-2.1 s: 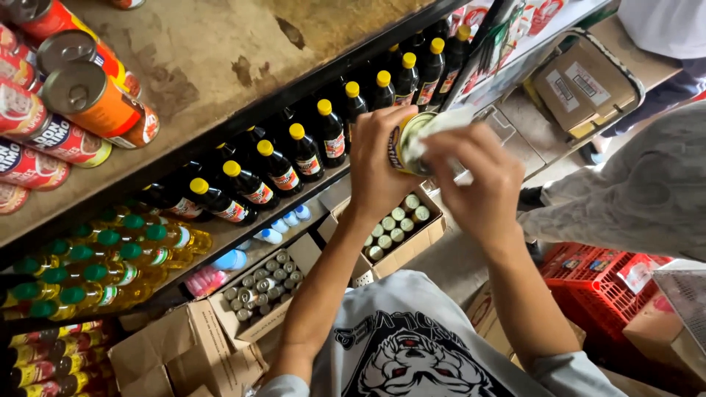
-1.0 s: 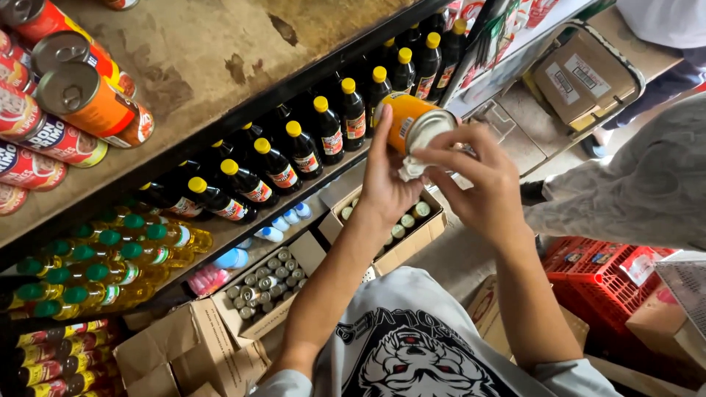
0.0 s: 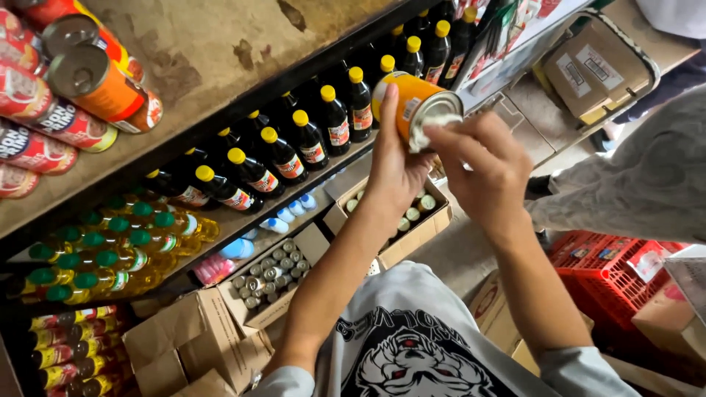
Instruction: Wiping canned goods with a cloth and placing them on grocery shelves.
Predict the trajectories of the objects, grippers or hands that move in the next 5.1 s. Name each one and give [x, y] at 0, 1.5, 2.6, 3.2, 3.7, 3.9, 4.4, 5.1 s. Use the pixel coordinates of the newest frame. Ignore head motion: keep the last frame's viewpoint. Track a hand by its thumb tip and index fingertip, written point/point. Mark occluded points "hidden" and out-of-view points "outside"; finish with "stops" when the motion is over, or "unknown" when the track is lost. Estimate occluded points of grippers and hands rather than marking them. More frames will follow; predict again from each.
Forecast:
crumpled white cloth: [432, 128] [507, 119] outside outside outside outside [499, 32] [461, 204]
yellow corned beef can: [417, 110] [456, 135] outside outside outside outside hidden hidden
left hand: [392, 84]/[419, 100] [442, 104]/[462, 116] outside outside outside outside [501, 39]/[496, 13] [425, 195]/[422, 184]
right hand: [443, 127]/[433, 130] [509, 126]/[497, 124] outside outside outside outside [499, 35]/[505, 12] [460, 205]/[459, 198]

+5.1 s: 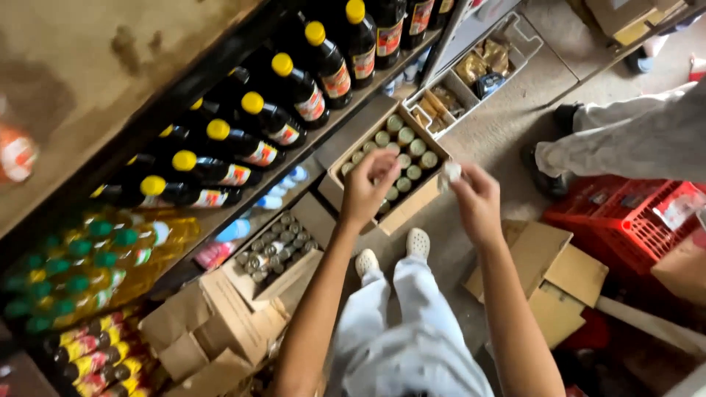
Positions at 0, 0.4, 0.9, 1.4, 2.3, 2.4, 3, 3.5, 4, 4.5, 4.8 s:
crumpled white cloth: [449, 174] [434, 182] [417, 188] [429, 181] [377, 122] [373, 118] [421, 63] outside outside outside outside
yellow corned beef can: [394, 124] [394, 124] [396, 123] [393, 122] [357, 132] [350, 140] [396, 40] [380, 10] outside outside outside
left hand: [401, 166]/[398, 151] [394, 157]/[394, 150] [389, 133]/[398, 115] [390, 131]/[389, 115] [336, 111]/[336, 101] [331, 103]/[338, 89] [390, 19]/[374, 2] outside outside outside outside
right hand: [447, 176]/[447, 167] [436, 181]/[432, 177] [419, 189]/[415, 183] [432, 180]/[428, 177] [351, 206]/[359, 140] [348, 198]/[359, 118] [401, 160]/[418, 55] [362, 90]/outside [303, 60]/outside [298, 78]/outside [324, 79]/outside

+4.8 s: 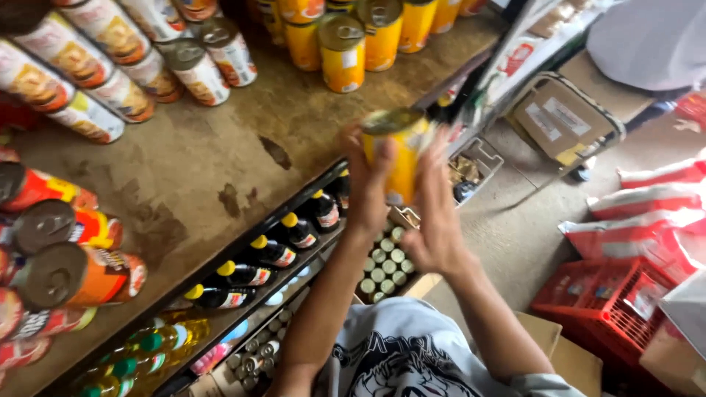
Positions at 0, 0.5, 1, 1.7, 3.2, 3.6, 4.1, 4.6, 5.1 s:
crumpled white cloth: [427, 138] [448, 160] [470, 134] [442, 162] [434, 183] [427, 177] [423, 180] [457, 138] [448, 148]
yellow corned beef can: [397, 154] [435, 159] [429, 171] [434, 165] [412, 160] [411, 150] [425, 158] [423, 173] [427, 182]
left hand: [398, 145]/[380, 124] [413, 145]/[425, 133] [443, 161]/[429, 134] [407, 158]/[416, 145] [397, 149]/[402, 124] [422, 148]/[399, 117] [410, 156]/[414, 126] [413, 154]/[419, 141] [409, 148]/[429, 146]
right hand: [399, 245]/[423, 151] [417, 251]/[453, 167] [436, 232]/[464, 146] [419, 246]/[429, 176] [412, 253]/[443, 181] [408, 244]/[438, 176] [413, 245]/[423, 182] [440, 219]/[454, 149] [433, 232]/[454, 152]

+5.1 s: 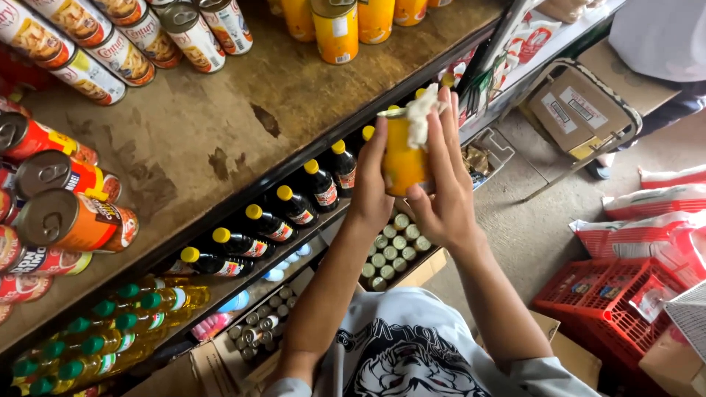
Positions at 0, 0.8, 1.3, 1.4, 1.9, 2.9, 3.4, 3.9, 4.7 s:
crumpled white cloth: [422, 114] [434, 161] [430, 128] [429, 143] [434, 138] [408, 171] [430, 157] [440, 147] [432, 150]
yellow corned beef can: [406, 152] [411, 144] [413, 152] [407, 147] [406, 154] [402, 157] [407, 158] [427, 161] [413, 126]
left hand: [388, 116]/[411, 117] [443, 173]/[401, 109] [432, 168]/[404, 115] [424, 162]/[404, 114] [429, 175]/[405, 119] [428, 179]/[394, 124] [433, 176]/[405, 125] [452, 176]/[429, 122] [393, 103]/[424, 113]
right hand: [403, 199]/[429, 119] [449, 172]/[445, 164] [442, 137]/[435, 140] [418, 170]/[417, 172] [434, 167]/[428, 164] [425, 178]/[417, 170] [436, 175]/[427, 173] [462, 154]/[445, 157] [444, 169]/[429, 154]

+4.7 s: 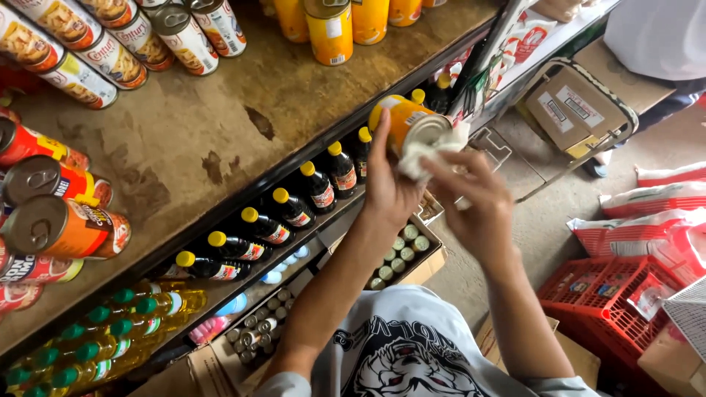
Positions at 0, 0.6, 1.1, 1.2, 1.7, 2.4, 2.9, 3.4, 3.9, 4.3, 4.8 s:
crumpled white cloth: [428, 154] [419, 155] [426, 141] [417, 137] [414, 158] [425, 168] [444, 67] outside outside [432, 66] [436, 181]
yellow corned beef can: [409, 130] [412, 131] [402, 133] [407, 133] [397, 123] [414, 108] [422, 83] outside outside outside hidden
left hand: [388, 107]/[420, 116] [388, 125]/[413, 125] [386, 113]/[402, 112] [393, 116]/[410, 115] [380, 108]/[386, 105] [418, 96]/[391, 91] [449, 114]/[404, 48] [367, 100]/[354, 76] [369, 103]/[359, 91] [375, 103]/[364, 94] [420, 175]/[425, 166]
right hand: [440, 174]/[425, 159] [433, 167]/[424, 155] [440, 140]/[428, 141] [433, 138]/[422, 143] [430, 156]/[418, 165] [446, 156]/[435, 161] [407, 133]/[432, 81] outside outside outside [435, 193]/[440, 171]

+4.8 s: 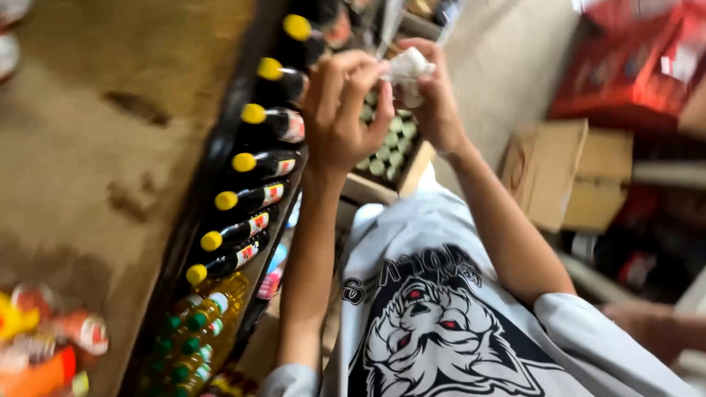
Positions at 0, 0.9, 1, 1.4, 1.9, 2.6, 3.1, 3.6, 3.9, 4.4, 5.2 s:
crumpled white cloth: [407, 73] [454, 92] [452, 97] [445, 101] [449, 101] [458, 61] [386, 93] [370, 143] [364, 137] [350, 181] [381, 148]
yellow corned beef can: hidden [399, 89] [399, 89] [389, 96] [400, 99] [425, 83] [370, 131] [350, 116] [358, 118] [336, 135] [339, 126]
left hand: [382, 82]/[384, 66] [393, 127]/[391, 117] [386, 126]/[381, 116] [389, 119]/[380, 94] [402, 118]/[391, 95] [418, 80]/[424, 47] [358, 102]/[380, 71] [338, 96]/[344, 67] [342, 102]/[347, 63] [336, 117]/[321, 94] [313, 111]/[309, 97]
right hand: [411, 85]/[405, 50] [461, 103]/[453, 88] [455, 103]/[448, 89] [447, 108]/[442, 97] [446, 110]/[451, 92] [417, 150]/[428, 84] [368, 197]/[378, 109] [361, 214]/[374, 135] [348, 206]/[366, 125] [344, 233]/[351, 163] [398, 201]/[381, 125]

